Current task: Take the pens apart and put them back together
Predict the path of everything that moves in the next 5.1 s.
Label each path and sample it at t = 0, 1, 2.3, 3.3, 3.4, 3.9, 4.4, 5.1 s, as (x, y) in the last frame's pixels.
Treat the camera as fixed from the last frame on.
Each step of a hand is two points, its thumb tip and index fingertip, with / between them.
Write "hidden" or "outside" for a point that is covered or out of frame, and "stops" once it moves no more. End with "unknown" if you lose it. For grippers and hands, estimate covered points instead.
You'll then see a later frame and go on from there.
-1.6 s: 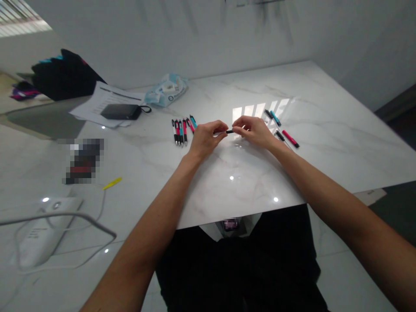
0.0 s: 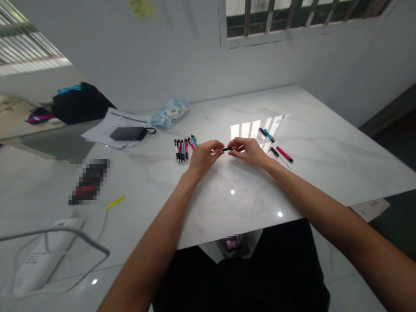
white pen with black grip: (226, 149) (218, 145) (197, 148) hidden hidden hidden hidden hidden
black pen top section: (262, 131) (262, 131) (262, 131) (258, 124) (257, 123) (214, 140) (214, 141) (211, 146)
small white pen clicker piece: hidden hidden hidden hidden hidden hidden (261, 129) (225, 141)
left hand: (222, 152)/(224, 150) (174, 137)/(172, 133) (190, 139)/(188, 134) (202, 139)/(202, 134) (206, 136)/(206, 132) (220, 143)/(218, 137) (219, 144)/(218, 138) (222, 144)/(223, 144)
right hand: (228, 152)/(228, 149) (229, 151)/(229, 149) (218, 146)/(209, 137) unknown

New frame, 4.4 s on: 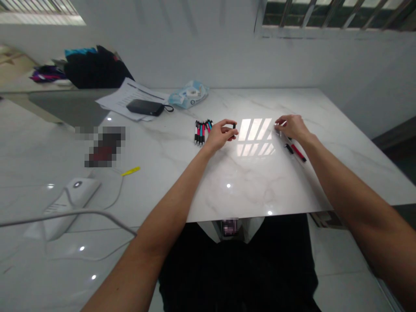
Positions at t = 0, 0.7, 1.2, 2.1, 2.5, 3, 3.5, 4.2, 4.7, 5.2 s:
small white pen clicker piece: (276, 126) (243, 129) (243, 134) (243, 134) (242, 132) (243, 134) hidden hidden hidden hidden
left hand: (237, 131)/(237, 125) (240, 132)/(240, 132) (245, 135)/(240, 136) (248, 135)/(242, 135) (248, 134)/(241, 133) (250, 136)/(242, 134) (249, 136)/(242, 133) (249, 135)/(241, 132) (243, 124)/(237, 123) (241, 127)/(237, 123)
right hand: (274, 127)/(274, 124) (245, 129)/(246, 127) (241, 136)/(243, 135) (242, 131)/(243, 141) (242, 132)/(243, 137) (242, 132)/(243, 139) (243, 131)/(244, 139) (243, 132)/(244, 139) (245, 129)/(244, 141) (285, 128)/(284, 125)

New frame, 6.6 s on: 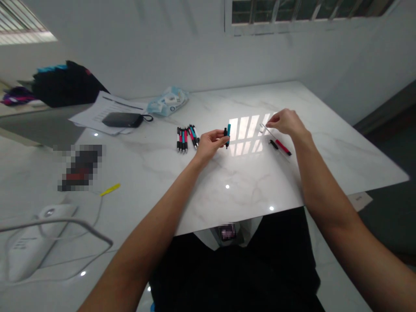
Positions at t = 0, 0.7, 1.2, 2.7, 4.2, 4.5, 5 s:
black pen top section: (226, 133) (224, 138) (227, 137) (227, 137) (218, 146) stops
blue pen barrel: (228, 135) (228, 139) (229, 139) (229, 139) (223, 147) stops
thin pen refill: (268, 132) (243, 126) (238, 126) (240, 122) (231, 134) stops
left hand: (231, 138)/(228, 135) (229, 143)/(229, 138) (230, 142)/(230, 138) (231, 143)/(230, 139) (222, 150)/(224, 138) stops
right hand: (267, 125)/(268, 124) (239, 127)/(239, 126) (234, 127)/(232, 128) (236, 125)/(236, 121) (236, 127)/(237, 124) stops

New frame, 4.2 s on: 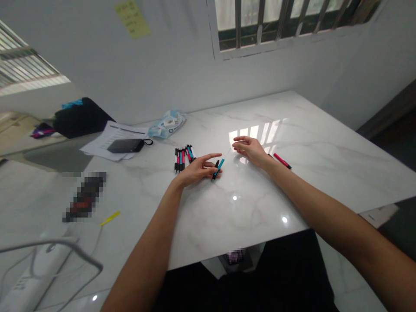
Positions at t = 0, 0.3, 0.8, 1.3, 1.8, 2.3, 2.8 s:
black pen top section: (216, 165) (217, 164) (217, 164) (219, 162) (226, 165) (233, 142) (230, 143)
blue pen barrel: (219, 168) (219, 168) (219, 169) (222, 164) (230, 168) (217, 159) hidden
thin pen refill: (229, 152) (229, 152) (228, 153) (227, 150) (234, 152) (219, 143) (220, 149)
left hand: (220, 170)/(222, 155) (220, 171)/(222, 156) (221, 171)/(222, 155) (223, 169)/(222, 149) (229, 174)/(229, 151) (219, 157)/(223, 156) (218, 150)/(208, 165)
right hand: (233, 145)/(234, 140) (232, 146)/(233, 141) (231, 147)/(232, 142) (227, 158)/(222, 149) (226, 168)/(225, 168) (233, 143)/(233, 140) (233, 142)/(234, 142)

